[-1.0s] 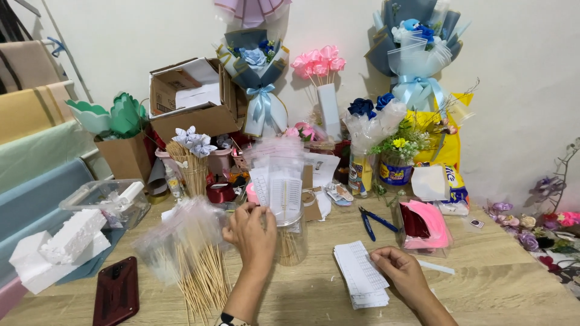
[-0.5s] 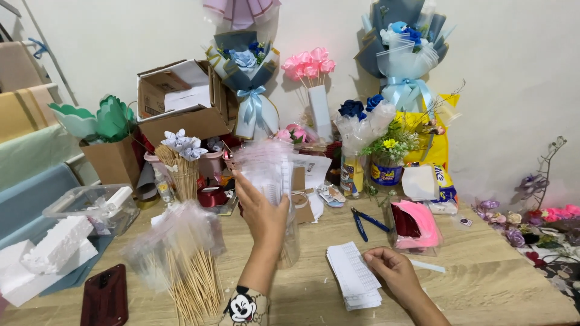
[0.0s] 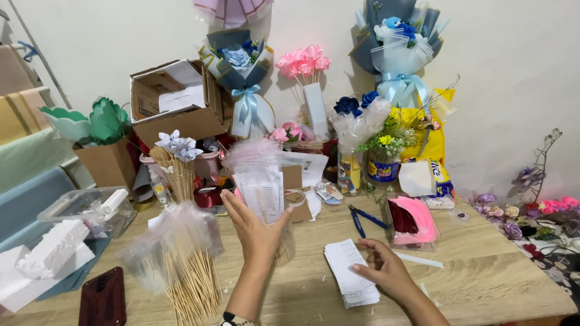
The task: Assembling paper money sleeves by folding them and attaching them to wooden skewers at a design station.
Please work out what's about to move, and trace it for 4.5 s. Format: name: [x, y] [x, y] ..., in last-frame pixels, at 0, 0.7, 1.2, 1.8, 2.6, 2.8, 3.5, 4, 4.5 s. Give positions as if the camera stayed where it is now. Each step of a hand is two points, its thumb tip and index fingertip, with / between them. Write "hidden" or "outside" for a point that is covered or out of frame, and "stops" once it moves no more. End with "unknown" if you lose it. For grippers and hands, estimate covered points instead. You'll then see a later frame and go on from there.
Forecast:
white printed paper slip: [350, 266] [350, 266] [350, 266] [348, 263] [353, 256] [355, 255] [367, 249] [375, 253] [374, 248]
clear plastic sleeve on a wooden skewer: hidden hidden hidden [146, 258] [143, 253] [142, 252] [226, 261] [266, 264] [279, 247]
left hand: [294, 209]/[222, 192] [184, 243]/[166, 241] [177, 248]/[177, 236] [180, 249]/[166, 238] [159, 247]/[154, 239] [153, 238]/[156, 238] [221, 257]/[225, 253] [258, 274]/[265, 270] [282, 258]/[287, 254]
right hand: [354, 267]/[358, 242] [355, 267]/[357, 246] [358, 265]/[360, 243] [357, 264]/[358, 254] [364, 256]/[363, 255] [366, 254]/[364, 253] [375, 252]/[374, 242] [377, 260]/[380, 242] [366, 252]/[371, 242]

